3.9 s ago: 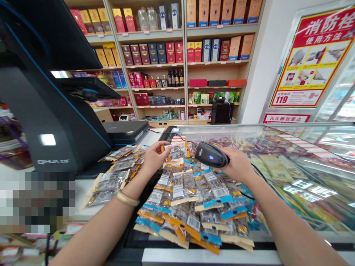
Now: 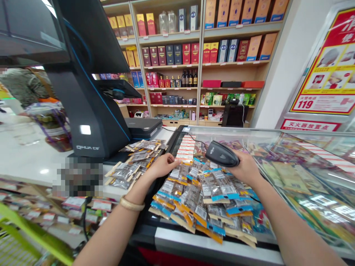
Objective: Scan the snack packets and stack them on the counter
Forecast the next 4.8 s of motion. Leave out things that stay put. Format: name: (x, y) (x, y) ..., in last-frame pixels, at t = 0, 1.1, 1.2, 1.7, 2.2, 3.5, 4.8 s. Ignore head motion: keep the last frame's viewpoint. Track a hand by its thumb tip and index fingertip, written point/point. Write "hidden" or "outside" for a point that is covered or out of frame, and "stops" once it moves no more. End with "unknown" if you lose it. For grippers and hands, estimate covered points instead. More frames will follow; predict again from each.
orange-edged snack packet: (179, 171) (190, 154) (190, 154) (161, 144) (156, 151) hidden hidden
blue-edged snack packet: hidden hidden hidden (170, 185) (170, 185) (171, 157) (120, 161)
left hand: (182, 163)/(175, 165) (185, 162)/(181, 157) (186, 162)/(181, 157) (160, 148)/(153, 146) (159, 149)/(156, 151) (161, 147)/(159, 153) (145, 148)/(145, 150)
right hand: (224, 164)/(221, 155) (223, 167)/(216, 156) (223, 166)/(215, 155) (223, 166)/(217, 156) (224, 164)/(220, 157) (223, 164)/(218, 155) (223, 168)/(215, 160)

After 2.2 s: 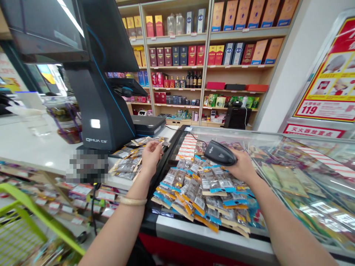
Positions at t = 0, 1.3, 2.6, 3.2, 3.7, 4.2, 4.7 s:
black handheld barcode scanner: (220, 154) (219, 153) (217, 157) stops
blue-edged snack packet: (171, 178) (174, 153) (126, 154) stops
orange-edged snack packet: hidden hidden (176, 171) (175, 170) (181, 149) (183, 150) (143, 145)
left hand: (162, 145)/(159, 146) (164, 142)/(162, 148) (150, 143)/(149, 145) (175, 156)/(167, 162) (180, 152)/(175, 152) (182, 153)/(177, 154) (148, 143)/(146, 146)
right hand: (223, 162)/(219, 155) (222, 162)/(218, 153) (222, 165)/(215, 157) (222, 165)/(215, 157) (219, 166)/(213, 158) (218, 167)/(212, 160) (221, 166)/(215, 160)

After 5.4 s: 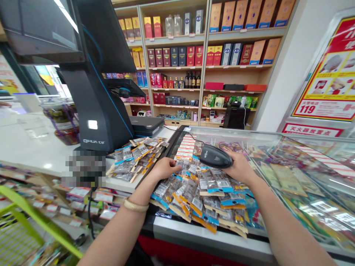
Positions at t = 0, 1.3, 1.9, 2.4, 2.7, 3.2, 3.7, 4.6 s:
orange-edged snack packet: (183, 167) (158, 145) (140, 152) (140, 152) (140, 152) (140, 152) hidden hidden
blue-edged snack packet: (164, 190) (164, 190) (164, 190) (169, 176) (172, 154) (181, 153) (151, 138) (127, 147)
left hand: (181, 168)/(175, 172) (161, 143)/(155, 146) (175, 161)/(173, 166) (174, 164)/(172, 165) (167, 151)/(163, 152) (178, 153)/(174, 156) (150, 141)/(149, 146) (172, 187)/(171, 178)

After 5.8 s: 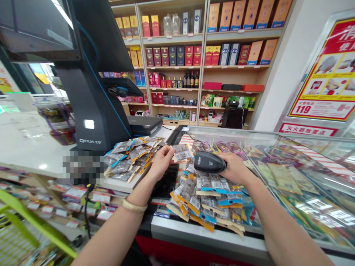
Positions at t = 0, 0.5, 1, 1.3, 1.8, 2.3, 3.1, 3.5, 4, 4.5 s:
black handheld barcode scanner: (210, 163) (211, 160) (214, 155) stops
cream-edged snack packet: (182, 152) (164, 140) hidden hidden hidden hidden hidden hidden hidden hidden
blue-edged snack packet: hidden hidden (191, 168) (191, 168) (187, 150) (186, 147) (146, 144) (142, 145) stops
orange-edged snack packet: hidden hidden hidden hidden hidden hidden (190, 168) (190, 168) (189, 168) (178, 145)
left hand: (176, 149)/(171, 155) (156, 140)/(154, 147) (180, 155)/(178, 158) (194, 167)/(182, 172) (186, 155)/(179, 158) (190, 160)/(182, 159) (155, 146)/(152, 145) (184, 158)/(184, 161) (188, 165)/(184, 169) (181, 151)/(174, 153)
right hand: (215, 168)/(210, 165) (218, 167)/(209, 161) (218, 164)/(212, 156) stops

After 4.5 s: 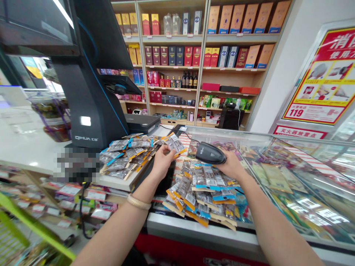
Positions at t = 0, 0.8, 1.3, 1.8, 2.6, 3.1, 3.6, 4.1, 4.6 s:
orange-edged snack packet: (175, 144) (137, 145) (139, 146) (136, 149) (136, 149) (136, 149) (136, 149) hidden hidden
cream-edged snack packet: hidden hidden hidden hidden (185, 164) (184, 155) (184, 155) (145, 143) (111, 153)
left hand: (178, 150)/(171, 151) (146, 141)/(142, 145) (151, 146)/(147, 144) (172, 146)/(173, 149) (190, 163)/(190, 159) (184, 157)/(175, 142) (184, 157)/(178, 154) (154, 140)/(153, 140) (191, 162)/(188, 158)

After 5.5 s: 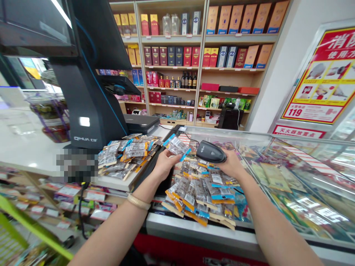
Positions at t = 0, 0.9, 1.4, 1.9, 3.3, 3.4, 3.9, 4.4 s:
blue-edged snack packet: (177, 146) (151, 137) (140, 142) (140, 142) (140, 142) (140, 142) hidden hidden
orange-edged snack packet: hidden hidden (189, 168) (190, 169) (179, 147) (178, 147) (131, 151) (131, 151)
left hand: (184, 156)/(179, 152) (161, 141)/(158, 141) (148, 144)/(148, 138) (189, 174)/(182, 176) (178, 150)/(173, 148) (177, 149)/(173, 148) (143, 141)/(146, 139) (185, 172)/(180, 173)

